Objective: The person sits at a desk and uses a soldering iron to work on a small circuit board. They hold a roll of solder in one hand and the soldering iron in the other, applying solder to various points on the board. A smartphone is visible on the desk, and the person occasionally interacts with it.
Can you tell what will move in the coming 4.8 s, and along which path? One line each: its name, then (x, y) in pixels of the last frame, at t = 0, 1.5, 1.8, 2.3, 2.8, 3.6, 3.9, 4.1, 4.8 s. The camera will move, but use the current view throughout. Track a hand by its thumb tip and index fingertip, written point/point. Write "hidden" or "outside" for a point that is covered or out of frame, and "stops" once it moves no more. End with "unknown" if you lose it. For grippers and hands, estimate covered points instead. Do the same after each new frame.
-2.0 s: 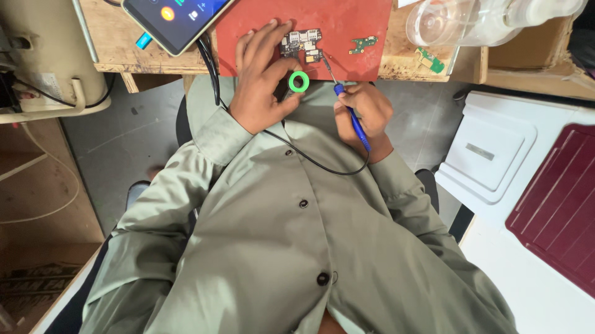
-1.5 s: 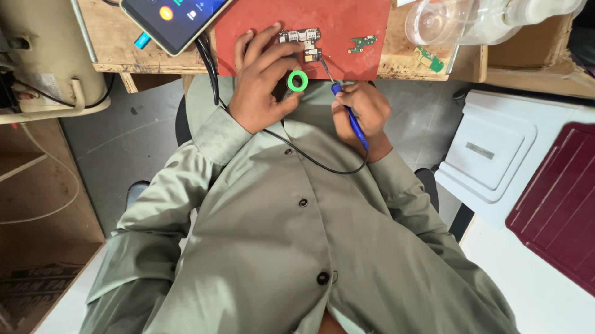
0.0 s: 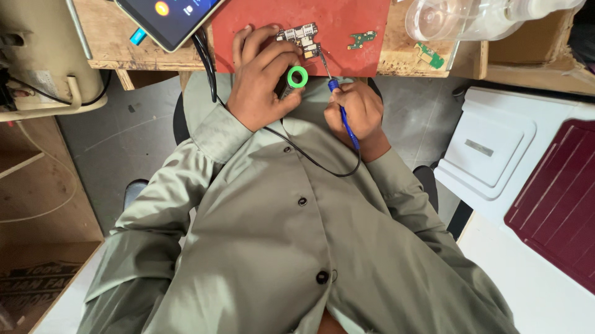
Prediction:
blue soldering iron: (339, 101) (340, 101) (338, 102) (335, 102) (335, 103) (345, 97) (347, 93) (350, 87) (359, 80)
green solder spool: (297, 77) (297, 76) (298, 75) (298, 76) (299, 76) (295, 72) (294, 69) (289, 68) (255, 50)
left hand: (298, 93)/(295, 65) (298, 93)/(292, 62) (298, 91)/(292, 61) (299, 91)/(294, 62) (300, 91)/(295, 62) (299, 85)/(292, 63) (299, 80)/(290, 59) (294, 80)/(287, 59) (261, 70)/(251, 37)
right hand: (336, 94)/(340, 96) (335, 97)/(338, 94) (335, 97)/(338, 95) (331, 97)/(336, 97) (331, 97)/(336, 98) (340, 94)/(344, 90) (341, 90)/(345, 85) (343, 86)/(347, 80) (346, 79)/(349, 70)

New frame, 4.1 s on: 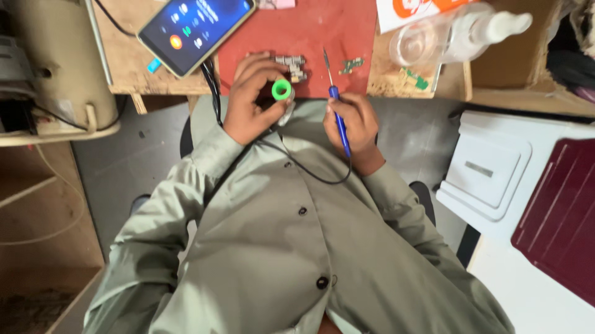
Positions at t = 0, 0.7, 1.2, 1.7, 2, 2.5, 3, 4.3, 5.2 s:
blue soldering iron: (337, 107) (344, 100) (345, 99) (349, 96) (345, 100) (339, 103) (335, 105) (343, 101) (349, 99)
green solder spool: (282, 90) (251, 75) (251, 71) (287, 95) (292, 96) (294, 100) (296, 103) (291, 108) (284, 104)
left hand: (286, 101)/(280, 82) (256, 91)/(247, 64) (258, 86)/(248, 58) (290, 104)/(295, 88) (294, 108)/(299, 86) (296, 109)/(301, 93) (298, 115)/(304, 95) (284, 111)/(302, 98) (277, 106)/(296, 96)
right hand: (330, 105)/(333, 100) (333, 99)/(335, 92) (334, 98)/(337, 90) (339, 95)/(339, 85) (332, 101)/(334, 89) (325, 105)/(328, 97) (323, 105)/(324, 98) (331, 102)/(333, 94) (336, 100)/(339, 92)

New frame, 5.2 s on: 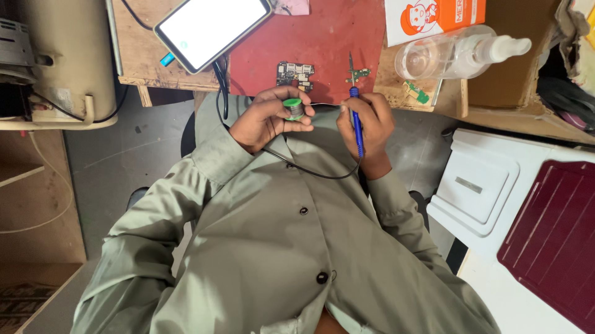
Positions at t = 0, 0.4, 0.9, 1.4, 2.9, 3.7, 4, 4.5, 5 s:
blue soldering iron: (356, 108) (358, 107) (355, 108) (354, 108) (353, 109) (353, 109) (351, 110) (352, 109) (342, 117)
green solder spool: (293, 109) (290, 107) (295, 101) (297, 103) (258, 57) (273, 69) (279, 74) (270, 63) (268, 78)
left hand: (286, 111)/(306, 102) (286, 109)/(302, 100) (298, 111)/(305, 94) (304, 119)/(302, 95) (273, 66)/(254, 43) (283, 78)/(269, 55) (287, 83)/(279, 61) (281, 75)/(268, 50) (286, 83)/(267, 70)

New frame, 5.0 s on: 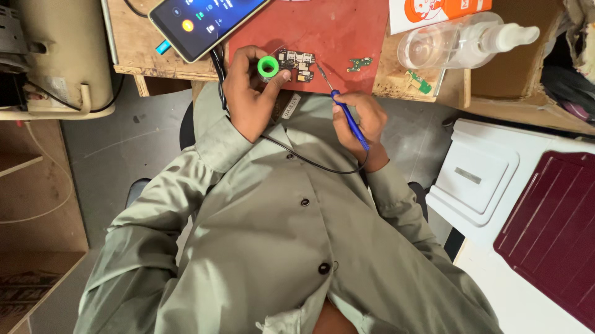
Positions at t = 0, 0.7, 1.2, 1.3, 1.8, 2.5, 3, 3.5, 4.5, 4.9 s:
blue soldering iron: (343, 108) (347, 112) (343, 112) (347, 111) (342, 112) (338, 113) (364, 72) outside outside outside
green solder spool: (268, 68) (269, 72) (285, 81) (286, 79) (287, 76) (287, 76) (286, 74) (287, 71) (283, 62) (285, 61)
left hand: (286, 73)/(266, 59) (288, 78)/(269, 62) (303, 90)/(288, 71) (302, 90)/(287, 70) (305, 84)/(287, 68) (303, 85)/(286, 69) (303, 80)/(285, 65) (304, 80)/(289, 66) (301, 75)/(281, 58) (300, 75)/(282, 57)
right hand: (338, 106)/(339, 98) (344, 109)/(345, 105) (340, 108)/(340, 103) (342, 107)/(342, 103) (340, 108)/(341, 103) (334, 110)/(335, 104) (356, 67)/(363, 59) outside outside outside

